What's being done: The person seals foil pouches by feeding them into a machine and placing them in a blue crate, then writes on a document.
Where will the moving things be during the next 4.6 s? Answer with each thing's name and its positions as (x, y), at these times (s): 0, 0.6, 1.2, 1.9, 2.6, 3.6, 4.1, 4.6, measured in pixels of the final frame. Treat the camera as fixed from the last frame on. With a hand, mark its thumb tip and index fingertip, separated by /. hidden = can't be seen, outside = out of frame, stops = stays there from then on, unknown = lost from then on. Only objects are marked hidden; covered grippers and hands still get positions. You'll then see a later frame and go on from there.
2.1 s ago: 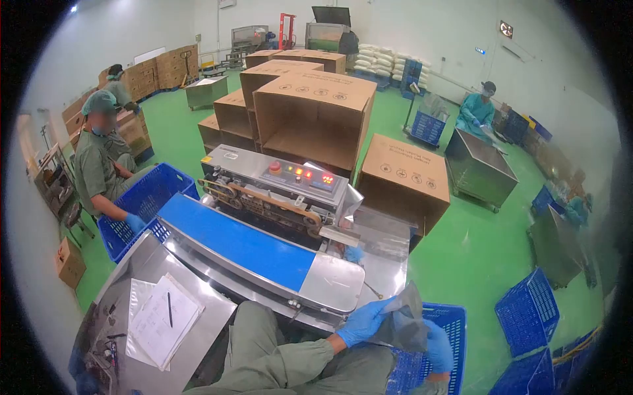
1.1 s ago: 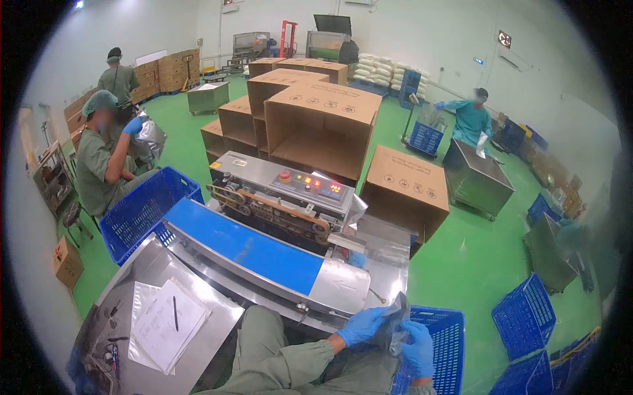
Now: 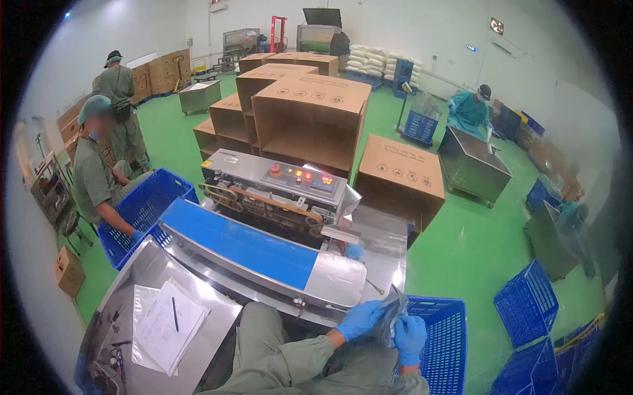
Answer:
silver foil pouch: (391, 316) (401, 303) (398, 298) (414, 312) (417, 317) (312, 256) (357, 270) (357, 270)
left hand: (384, 309)/(384, 306) (394, 284)/(388, 294) (391, 286)/(385, 294) (400, 291)/(403, 286) (381, 291)/(383, 294) (274, 222)/(276, 230) (227, 291)/(218, 274) (264, 345)/(260, 329)
right hand: (397, 324)/(402, 320) (405, 326)/(411, 312) (395, 327)/(400, 323) (427, 327)/(429, 326) (462, 319)/(458, 317) (408, 306)/(402, 309) outside outside

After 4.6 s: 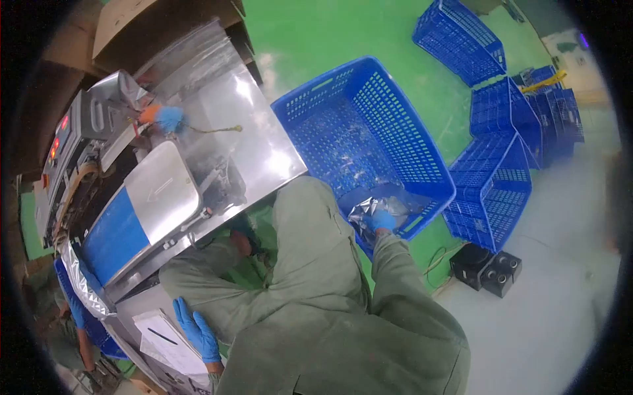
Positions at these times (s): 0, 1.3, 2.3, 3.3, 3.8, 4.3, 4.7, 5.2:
silver foil pouch: (378, 207) (188, 189) (119, 195) (60, 310) hidden hidden hidden hidden
silver foil pouch: hidden hidden hidden (383, 215) (385, 210) (392, 191) (349, 151) (184, 225)
left hand: (196, 314)/(181, 301) (203, 167)/(200, 163) (78, 207)/(93, 201) (79, 239)/(82, 236) (104, 313)/(94, 311) (92, 305)/(78, 297) (208, 203)/(165, 152) (222, 194)/(204, 160)
right hand: (365, 215)/(377, 211) (306, 118)/(294, 92) (159, 89)/(161, 106) (378, 174)/(391, 166) (399, 206)/(404, 207) (420, 179)/(420, 179) (434, 133)/(445, 119) (228, 170)/(198, 161)

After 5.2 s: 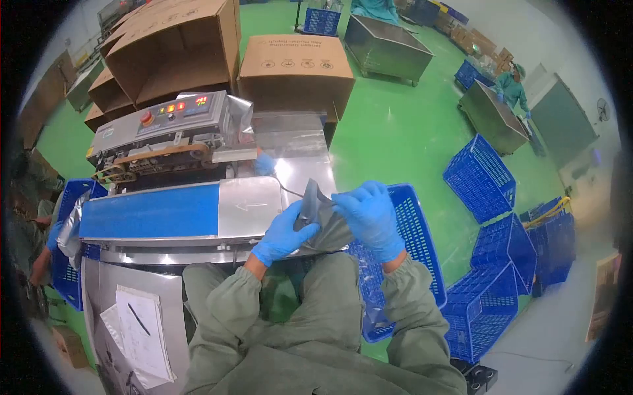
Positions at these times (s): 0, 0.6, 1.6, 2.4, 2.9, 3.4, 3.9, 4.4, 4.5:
silver foil pouch: (322, 219) (329, 221) (214, 201) (139, 227) (139, 227) (139, 227) (139, 227) hidden hidden
silver foil pouch: hidden hidden hidden hidden (433, 277) (348, 207) (249, 236) (186, 203) (187, 196)
left hand: (317, 226)/(310, 203) (302, 213)/(305, 212) (181, 169)/(186, 176) (125, 270)/(123, 259) (352, 284)/(364, 254) (320, 214)/(315, 212) (281, 227)/(279, 221) (208, 171)/(216, 182) (203, 166)/(212, 177)
right hand: (349, 208)/(342, 196) (369, 234)/(368, 223) (313, 182)/(304, 188) (379, 307)/(382, 309) (443, 256)/(432, 258) (370, 208)/(364, 194) (384, 215)/(377, 207) (290, 170)/(288, 179) (280, 165)/(279, 174)

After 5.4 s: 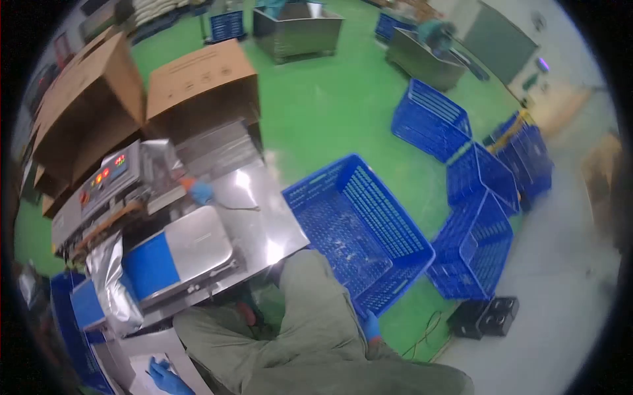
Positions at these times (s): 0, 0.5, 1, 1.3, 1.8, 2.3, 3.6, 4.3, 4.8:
blue plastic crate: (356, 235) (366, 200) (380, 171) (380, 171) (380, 171) (380, 171) hidden hidden hidden
black pen: (154, 376) (154, 376) (154, 376) (154, 376) (154, 376) (151, 379) (144, 352) stops
white paper document: (148, 377) (148, 377) (148, 377) (148, 377) (148, 377) outside outside stops
left hand: (149, 364)/(148, 358) (154, 387)/(151, 381) outside outside outside outside stops
right hand: (367, 311)/(360, 309) (363, 246)/(373, 235) (333, 241)/(327, 238) (335, 285)/(332, 278) (261, 305)/(260, 293) (164, 389)/(167, 380) (146, 363)/(144, 362) stops

